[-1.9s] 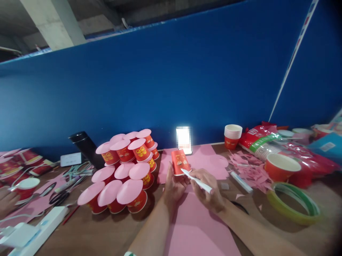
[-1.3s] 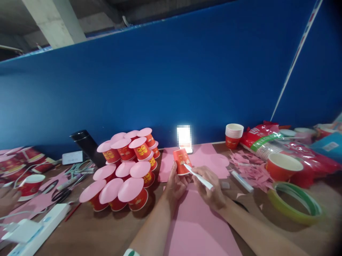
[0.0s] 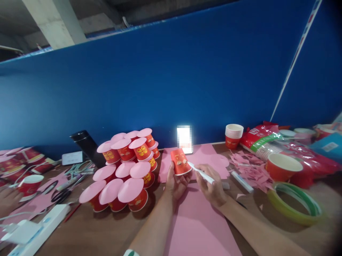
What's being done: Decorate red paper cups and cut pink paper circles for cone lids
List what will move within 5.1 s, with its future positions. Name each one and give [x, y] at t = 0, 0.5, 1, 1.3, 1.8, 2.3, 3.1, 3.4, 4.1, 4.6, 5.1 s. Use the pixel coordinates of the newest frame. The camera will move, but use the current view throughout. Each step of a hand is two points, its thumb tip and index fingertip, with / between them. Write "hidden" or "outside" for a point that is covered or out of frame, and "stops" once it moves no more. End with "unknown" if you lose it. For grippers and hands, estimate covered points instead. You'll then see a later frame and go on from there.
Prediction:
red paper cup: [181, 161] [180, 162] [181, 162] [180, 162] [180, 162] [183, 161] [184, 162] [184, 162] [186, 162] stops
left hand: [174, 161]/[181, 161] [173, 161]/[183, 161] [173, 161]/[182, 161] [172, 162]/[181, 161] [173, 161]/[183, 162] [175, 162]/[185, 160] [177, 162]/[184, 161] [179, 162]/[185, 162] [180, 163]/[187, 160] stops

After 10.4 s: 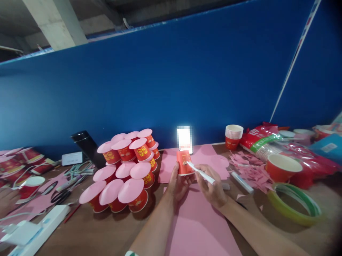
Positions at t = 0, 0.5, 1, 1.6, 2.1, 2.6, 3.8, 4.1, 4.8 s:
white marker pen: [201, 173] [206, 168] [205, 168] [201, 176] [199, 178] [198, 181] stops
left hand: [179, 163]/[188, 164] [176, 162]/[186, 161] [175, 163]/[185, 159] [171, 162]/[184, 161] [173, 162]/[185, 161] [174, 163]/[184, 161] [176, 163]/[183, 162] [176, 163]/[181, 162] [178, 162]/[184, 164]
right hand: [198, 173]/[194, 170] [202, 167]/[199, 161] [201, 169]/[198, 162] [197, 176]/[193, 171] [196, 178]/[192, 173] [195, 181]/[191, 175] stops

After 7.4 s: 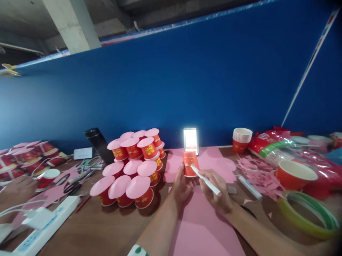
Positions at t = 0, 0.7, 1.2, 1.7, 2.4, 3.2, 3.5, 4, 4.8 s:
red paper cup: [191, 164] [191, 164] [191, 165] [192, 164] [191, 164] [191, 164] [195, 164] [201, 152] [203, 157]
white marker pen: [207, 181] [207, 178] [207, 177] [206, 180] [208, 177] [209, 168] [208, 168] [216, 166] [217, 165]
pink paper sheet: [206, 228] [206, 228] [206, 228] [206, 228] [206, 228] [206, 228] [206, 228] [206, 228] [195, 219]
left hand: [185, 163]/[191, 165] [185, 163]/[193, 165] [185, 164]/[193, 165] [186, 163]/[194, 167] [185, 164]/[193, 165] [184, 163]/[193, 162] [190, 164]/[199, 164] [209, 162]/[218, 160] [229, 240]/[211, 202]
right hand: [203, 180]/[199, 177] [205, 177]/[199, 172] [204, 177]/[199, 172] [203, 179]/[198, 176] [205, 176]/[199, 172] [199, 174]/[202, 162] [196, 174]/[203, 159] [204, 169]/[211, 157] [204, 168]/[216, 154]

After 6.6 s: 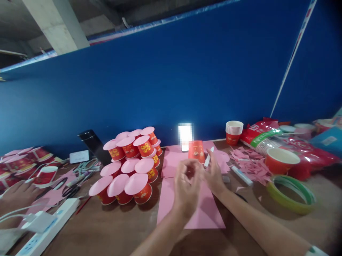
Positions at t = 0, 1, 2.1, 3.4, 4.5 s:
red paper cup: [196, 151] [186, 158] [188, 162] [186, 161] [188, 157]
white marker pen: [208, 158] [198, 162] [204, 158] stops
left hand: [193, 166]/[193, 161] [185, 168]/[182, 161] [191, 175]/[179, 161] [176, 168]/[178, 163] [173, 167]/[171, 162]
right hand: [197, 161]/[206, 148] [193, 166]/[194, 152] [196, 162]/[201, 150] [197, 162]/[196, 156] [196, 160]/[197, 152]

